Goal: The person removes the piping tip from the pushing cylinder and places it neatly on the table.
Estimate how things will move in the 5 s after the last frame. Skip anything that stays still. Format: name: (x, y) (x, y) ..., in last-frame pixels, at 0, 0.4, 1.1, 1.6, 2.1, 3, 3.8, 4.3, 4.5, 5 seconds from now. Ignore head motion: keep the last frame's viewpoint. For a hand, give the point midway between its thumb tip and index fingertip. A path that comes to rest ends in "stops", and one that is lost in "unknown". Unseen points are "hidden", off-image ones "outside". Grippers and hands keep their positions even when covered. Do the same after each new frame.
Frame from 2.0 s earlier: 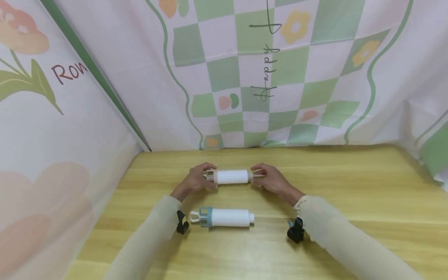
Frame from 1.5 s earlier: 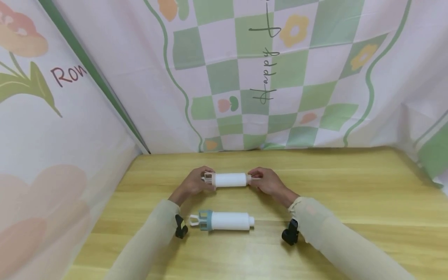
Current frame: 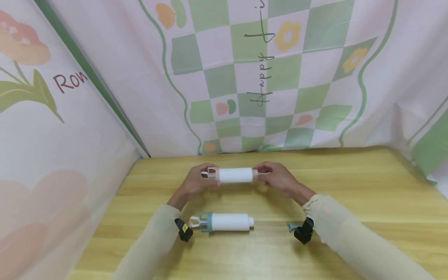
white piping cylinder with beige plunger: (233, 175) (236, 175) (239, 176) (242, 178) (244, 183) (252, 195) (252, 199) stops
beige coupler ring: (255, 175) (259, 175) (264, 176) (267, 178) (271, 183) (280, 194) (282, 198) stops
long beige piping tip: (263, 173) (267, 174) (273, 176) (278, 177) (282, 182) (293, 193) (299, 196) stops
left hand: (228, 175) (230, 175) (232, 177) (235, 178) (237, 183) (244, 194) (244, 200) stops
right hand: (263, 173) (267, 173) (272, 174) (276, 176) (280, 180) (291, 191) stops

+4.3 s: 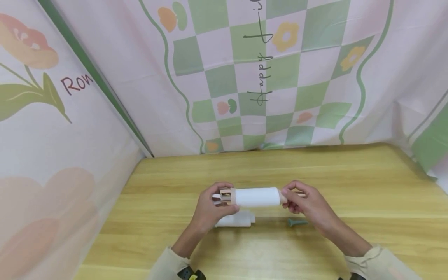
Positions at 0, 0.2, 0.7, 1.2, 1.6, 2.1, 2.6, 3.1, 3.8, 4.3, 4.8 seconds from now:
long beige piping tip: (298, 194) (295, 194) (297, 195) (297, 195) (295, 196) (295, 196) (295, 197) (293, 198) (293, 199) (291, 201) hidden

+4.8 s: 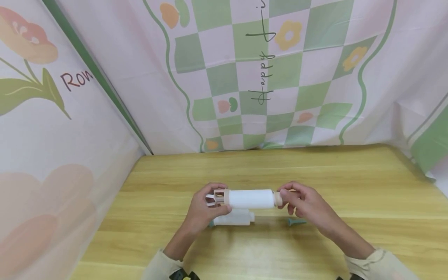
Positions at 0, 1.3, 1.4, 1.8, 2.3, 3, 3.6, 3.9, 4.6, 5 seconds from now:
white piping cylinder with beige plunger: (248, 199) (247, 198) (249, 199) (250, 199) (248, 198) (247, 199) (246, 199) (246, 199) (243, 198) (242, 190)

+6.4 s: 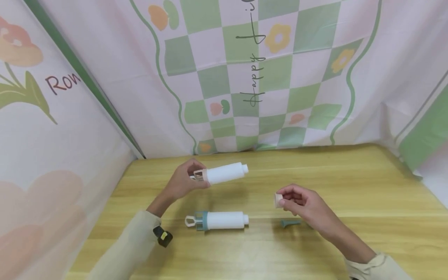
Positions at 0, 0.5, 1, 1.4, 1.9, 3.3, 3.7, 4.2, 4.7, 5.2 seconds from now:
white piping cylinder with beige plunger: (223, 173) (220, 170) (219, 175) (221, 182) stops
left hand: (217, 177) (215, 173) (214, 179) (217, 184) (218, 184) (215, 181) (211, 177) (211, 179) (215, 186) (227, 190)

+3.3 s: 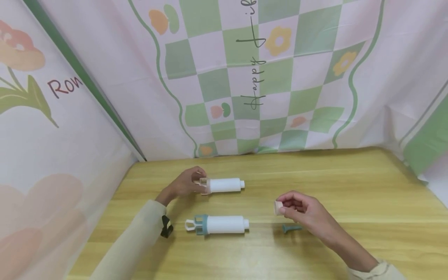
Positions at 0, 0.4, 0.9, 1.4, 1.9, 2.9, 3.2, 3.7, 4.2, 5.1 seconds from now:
beige coupler ring: (279, 208) (279, 208) (277, 208) (275, 208) (272, 209) (267, 213) (265, 213) (260, 215) (256, 216) (254, 213)
left hand: (216, 184) (212, 180) (211, 182) (215, 189) (227, 194) (250, 209) (254, 210) (262, 215) (264, 217) (261, 214)
right hand: (289, 205) (289, 205) (287, 205) (286, 206) (284, 206) (278, 210) (276, 211) (271, 213) stops

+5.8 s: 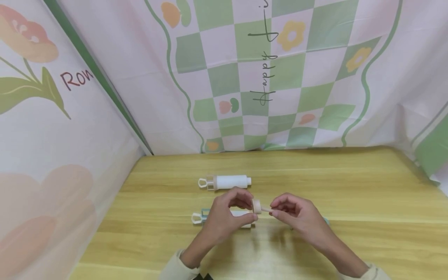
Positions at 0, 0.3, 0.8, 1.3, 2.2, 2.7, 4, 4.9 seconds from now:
beige coupler ring: (257, 206) (256, 208) (258, 210) (259, 210) (257, 209) (258, 209) (261, 210) (275, 201)
long beige piping tip: (265, 209) (266, 209) (266, 210) (265, 210) (263, 208) (264, 209) (254, 209) (262, 203)
right hand: (280, 210) (281, 209) (280, 210) (277, 210) (273, 207) (269, 208) (270, 207) (285, 199)

